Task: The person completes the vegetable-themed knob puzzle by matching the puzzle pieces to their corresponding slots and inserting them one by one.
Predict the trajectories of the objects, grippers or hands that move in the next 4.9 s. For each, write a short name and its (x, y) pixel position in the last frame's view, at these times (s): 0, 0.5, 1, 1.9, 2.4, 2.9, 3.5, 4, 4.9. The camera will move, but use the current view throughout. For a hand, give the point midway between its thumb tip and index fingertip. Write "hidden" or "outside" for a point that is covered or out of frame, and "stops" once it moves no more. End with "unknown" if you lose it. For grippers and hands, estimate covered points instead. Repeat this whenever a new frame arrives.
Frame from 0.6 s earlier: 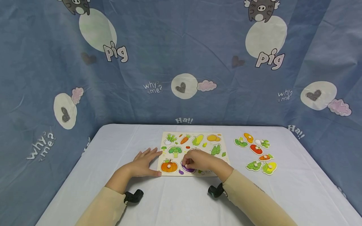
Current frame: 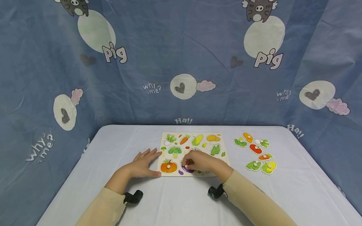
right hand: (180, 167) (181, 167) (189, 162) (221, 157) (235, 160) (244, 163) (247, 163) stops

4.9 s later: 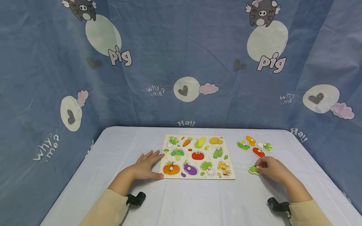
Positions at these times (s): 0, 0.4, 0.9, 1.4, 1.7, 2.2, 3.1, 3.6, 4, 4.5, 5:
green pea pod puzzle piece: (256, 169) (253, 167) (244, 164) (231, 159) (226, 157) (219, 155) (219, 153) stops
right hand: (250, 168) (246, 166) (237, 162) (225, 157) (220, 155) (214, 153) (211, 152) (213, 152) (218, 152) (230, 151) (242, 151)

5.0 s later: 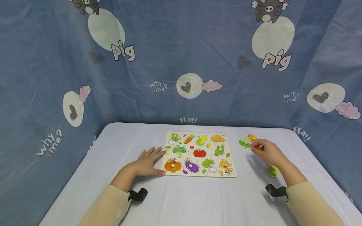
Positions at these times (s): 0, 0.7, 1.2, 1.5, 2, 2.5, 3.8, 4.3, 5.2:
red tomato puzzle piece: (260, 149) (260, 149) (261, 151) (261, 151) (261, 151) (260, 150) (235, 146) (222, 145) (201, 151)
right hand: (245, 149) (254, 149) (254, 150) (253, 150) (253, 150) (253, 150) (227, 146) (215, 145) (195, 150)

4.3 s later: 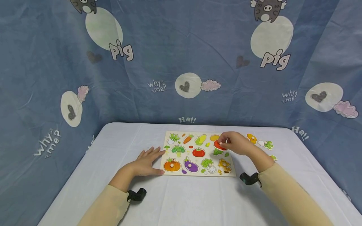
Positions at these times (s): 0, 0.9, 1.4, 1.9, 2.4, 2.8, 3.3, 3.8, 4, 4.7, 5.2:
red tomato puzzle piece: (221, 145) (200, 151) stops
right hand: (214, 145) (194, 150) (192, 152) (191, 152) (192, 149) (199, 146) (214, 143) (229, 142) (233, 142) (237, 141) (237, 142)

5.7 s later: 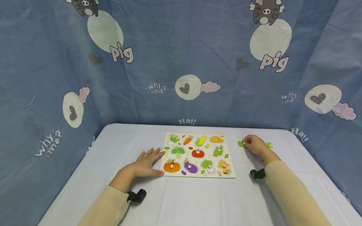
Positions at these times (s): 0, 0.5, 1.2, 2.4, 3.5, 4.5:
green broccoli puzzle piece: (244, 144) (243, 145) (233, 145) (200, 149) (184, 156) (183, 155)
right hand: (237, 144) (236, 144) (226, 142) (194, 147) (179, 154) (178, 155)

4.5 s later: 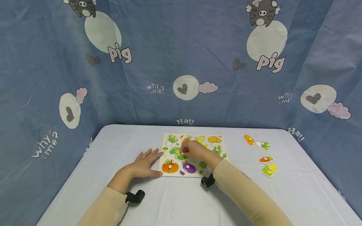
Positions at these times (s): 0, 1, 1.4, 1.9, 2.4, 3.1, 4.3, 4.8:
right hand: (176, 155) (175, 155) (174, 154) (174, 154) (171, 151) (169, 151) (175, 149) (194, 149)

